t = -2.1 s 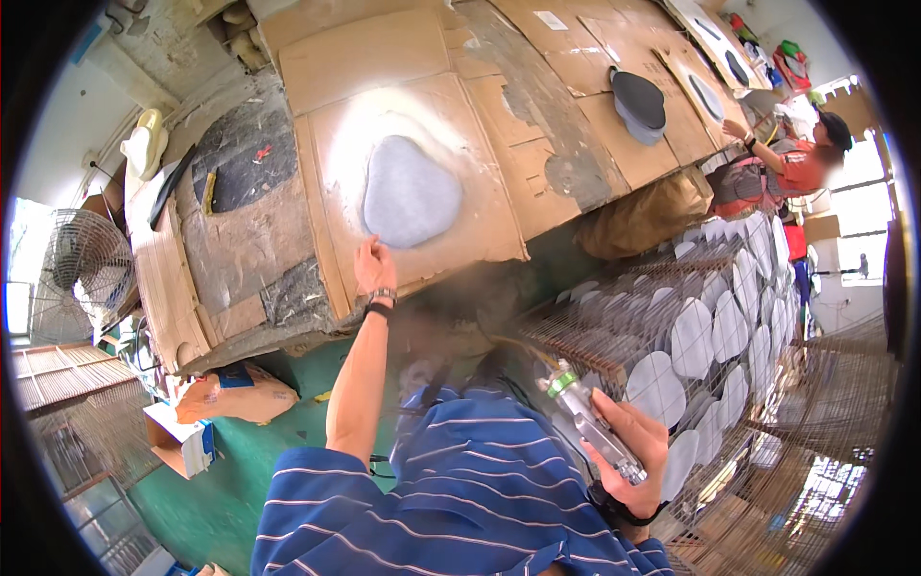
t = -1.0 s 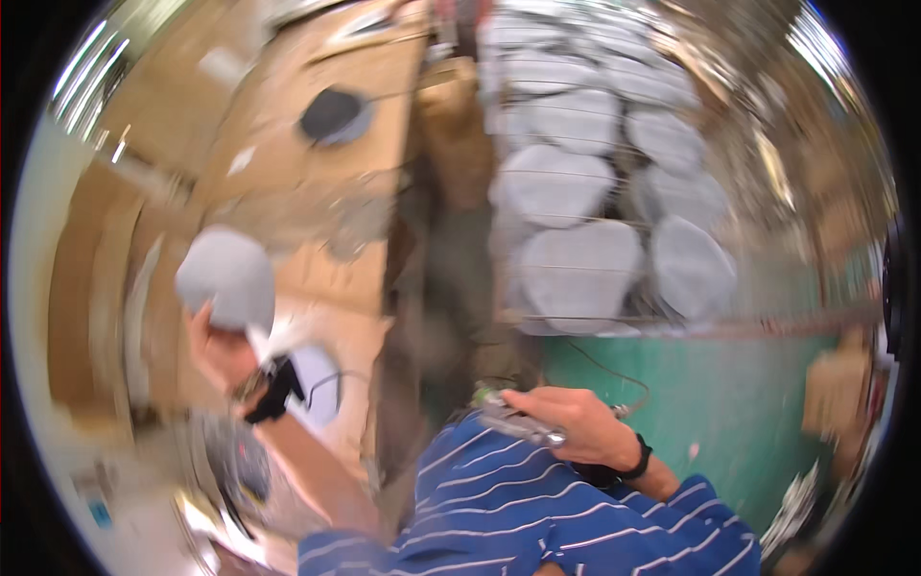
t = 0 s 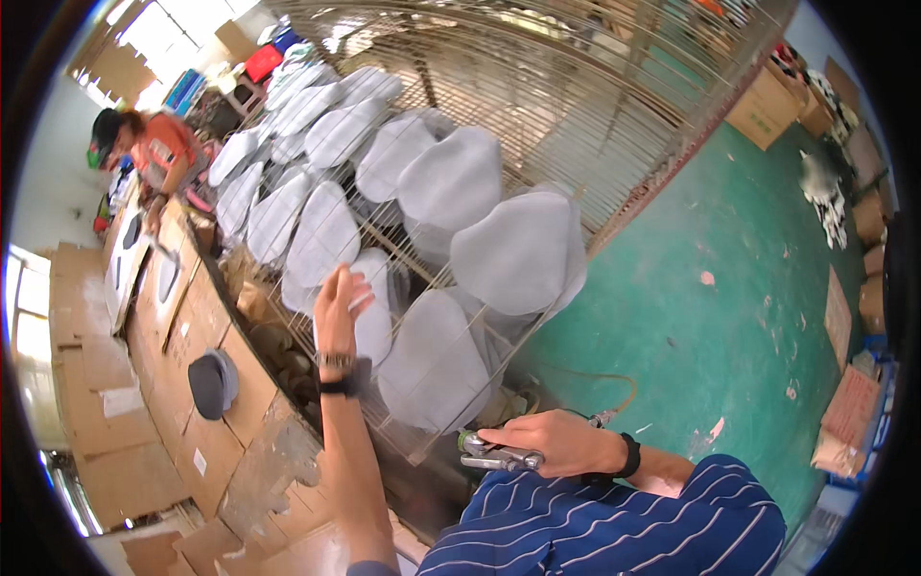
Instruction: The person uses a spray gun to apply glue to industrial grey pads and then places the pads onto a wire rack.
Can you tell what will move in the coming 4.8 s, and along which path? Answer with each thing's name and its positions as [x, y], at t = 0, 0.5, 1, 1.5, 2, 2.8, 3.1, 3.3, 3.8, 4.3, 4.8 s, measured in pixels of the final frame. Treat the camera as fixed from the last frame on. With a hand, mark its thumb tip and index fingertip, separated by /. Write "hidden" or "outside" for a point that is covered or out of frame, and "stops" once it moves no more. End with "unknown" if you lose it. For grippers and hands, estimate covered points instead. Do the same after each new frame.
metal spray gun: [498, 452] [455, 531] outside outside outside outside outside outside outside [460, 546] [477, 515]
grey saddle-shaped pad: [379, 565] [379, 565] [379, 565] [379, 565] [379, 565] [379, 565] [379, 565] [379, 565] [377, 562] [314, 575] [302, 469]
left hand: [344, 273]/[349, 266] [368, 529]/[371, 519] [524, 498]/[527, 497] [509, 513]/[511, 508] [511, 512]/[512, 507] [508, 508]/[509, 504] [489, 523]/[489, 518] [457, 546]/[456, 544] [412, 567]/[406, 572] outside [282, 520]/[254, 480]
right hand: [534, 460]/[482, 433] [461, 546]/[408, 551] outside outside outside outside outside outside outside [487, 540]/[436, 545] [513, 509]/[455, 506]

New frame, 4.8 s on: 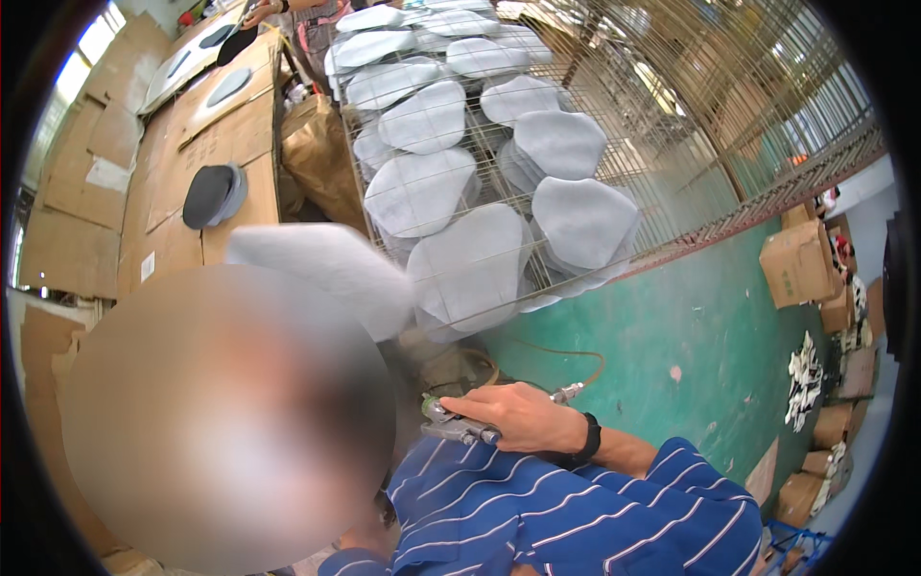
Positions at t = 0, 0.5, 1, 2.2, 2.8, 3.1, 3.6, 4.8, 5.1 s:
metal spray gun: [458, 423] [466, 417] [395, 483] [322, 487] [331, 492] [336, 475] [350, 472] [454, 414] [477, 401]
grey saddle-shaped pad: [328, 269] [452, 269] stops
grey saddle-shaped pad: [280, 447] [280, 447] [280, 447] [280, 447] [280, 447] [280, 447] [277, 449] [286, 190] [412, 189]
left hand: [257, 317]/[252, 260] [364, 298]/[342, 276] [403, 455]/[406, 457] [425, 480]/[427, 477] [412, 470]/[412, 467] [411, 474]/[410, 471] [310, 479]/[303, 484] [218, 191]/[229, 153] [341, 173]/[350, 182]
right hand: [494, 434]/[445, 401] [501, 431]/[450, 398] [435, 482]/[363, 474] [343, 489]/[297, 481] [357, 493]/[304, 489] [358, 479]/[307, 466] [372, 478]/[324, 461] [493, 433]/[443, 390] [509, 423]/[468, 372]

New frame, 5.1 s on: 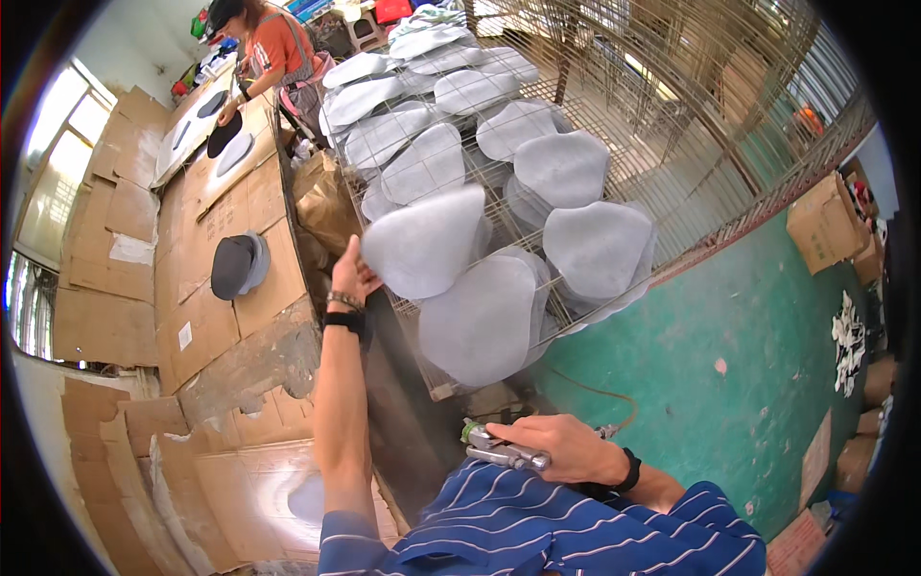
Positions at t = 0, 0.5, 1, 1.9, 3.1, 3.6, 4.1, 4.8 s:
metal spray gun: [502, 448] [454, 480] [385, 524] [373, 549] [399, 537] [411, 514] [453, 492] [543, 416]
grey saddle-shaped pad: [307, 498] [307, 498] [307, 498] [307, 498] [307, 498] [318, 506] [262, 498] [375, 173]
left hand: [353, 239]/[364, 243] [402, 437]/[407, 433] [488, 502]/[491, 498] [467, 503]/[469, 500] [409, 521]/[408, 520] [349, 518]/[341, 519] [264, 483]/[253, 479] [308, 161]/[315, 139]
right hand: [536, 464]/[491, 424] [497, 482]/[427, 476] [407, 522]/[358, 521] [399, 554]/[347, 540] [418, 537]/[375, 532] [434, 517]/[386, 505] [494, 487]/[442, 468] [563, 436]/[535, 395]

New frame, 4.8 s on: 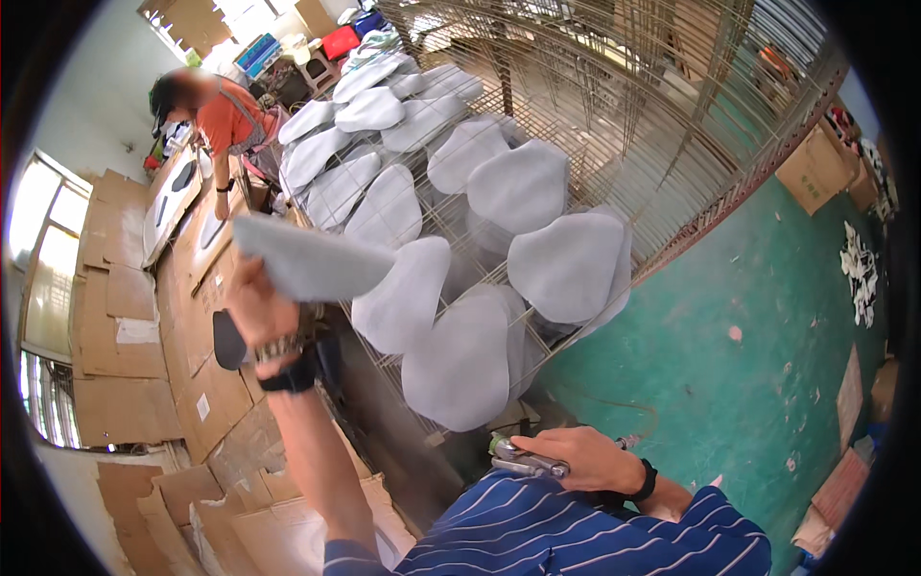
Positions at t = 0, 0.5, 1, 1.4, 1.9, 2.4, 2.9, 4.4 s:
metal spray gun: [527, 458] [554, 409] [500, 472] [443, 531] [396, 572] [393, 575] [379, 572] [422, 552]
grey saddle-shaped pad: [309, 261] [431, 122] [463, 141] stops
grey saddle-shaped pad: [357, 546] [357, 546] [357, 546] [357, 546] [357, 546] [357, 546] [357, 546] [362, 527]
left hand: [252, 256]/[255, 230] [372, 131]/[374, 138] [322, 393]/[324, 377] [432, 509]/[434, 504] [544, 510]/[546, 509] [485, 527]/[487, 522] [504, 523]/[505, 520] [368, 558]/[365, 547]
right hand: [551, 473]/[514, 439] [581, 428]/[546, 386] [541, 474]/[477, 457] [482, 524]/[414, 533] [417, 569]/[373, 570] [410, 573]/[370, 572] [394, 570]/[359, 570] [456, 552]/[398, 546]

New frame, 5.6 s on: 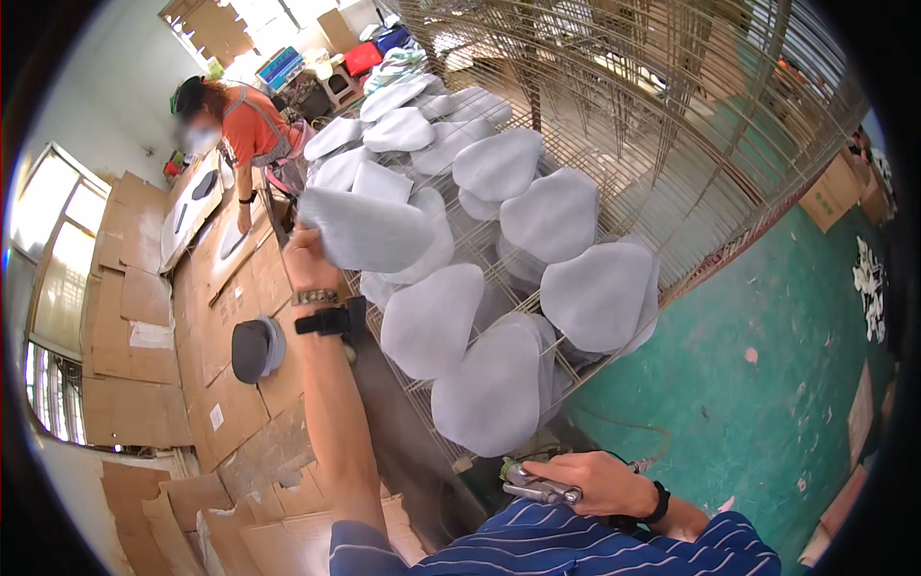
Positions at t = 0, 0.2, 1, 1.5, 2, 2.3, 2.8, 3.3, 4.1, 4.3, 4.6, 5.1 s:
metal spray gun: [538, 484] [541, 486] [539, 502] [538, 511] [478, 566] outside outside outside outside outside outside outside
grey saddle-shaped pad: [366, 230] [396, 235] stops
left hand: [301, 238]/[298, 214] [313, 261]/[309, 262] unknown
right hand: [568, 500]/[523, 467] [573, 496]/[529, 463] [563, 492]/[536, 471] [559, 516]/[518, 508] [511, 558]/[448, 569] outside outside outside outside outside outside outside

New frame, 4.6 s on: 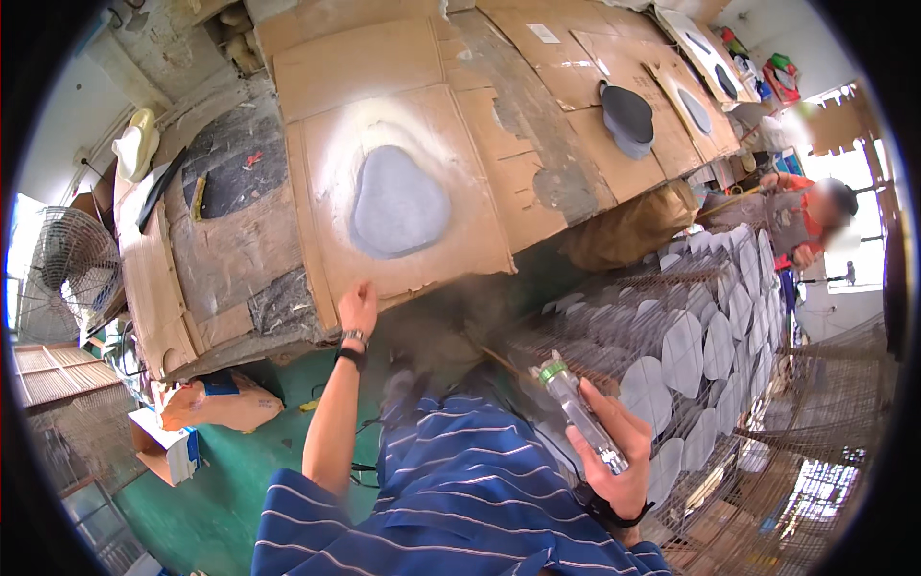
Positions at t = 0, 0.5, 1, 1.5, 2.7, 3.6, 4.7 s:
metal spray gun: [581, 415] [539, 415] [554, 430] [589, 469] [601, 495] [580, 442] [558, 378]
grey saddle-shaped pad: [397, 203] [397, 203] [399, 203] [468, 132] [670, 463] stops
left hand: [367, 290]/[366, 288] [355, 247]/[349, 235] [367, 236]/[362, 226] [447, 88]/[439, 68] [681, 423]/[687, 404] [365, 379]/[365, 382] [365, 376]/[365, 374]
right hand: [571, 434]/[580, 386] [533, 445]/[538, 384] [545, 450]/[564, 400] [575, 486]/[605, 449] [575, 515]/[616, 490] [585, 471]/[589, 412] [555, 396]/[561, 348]

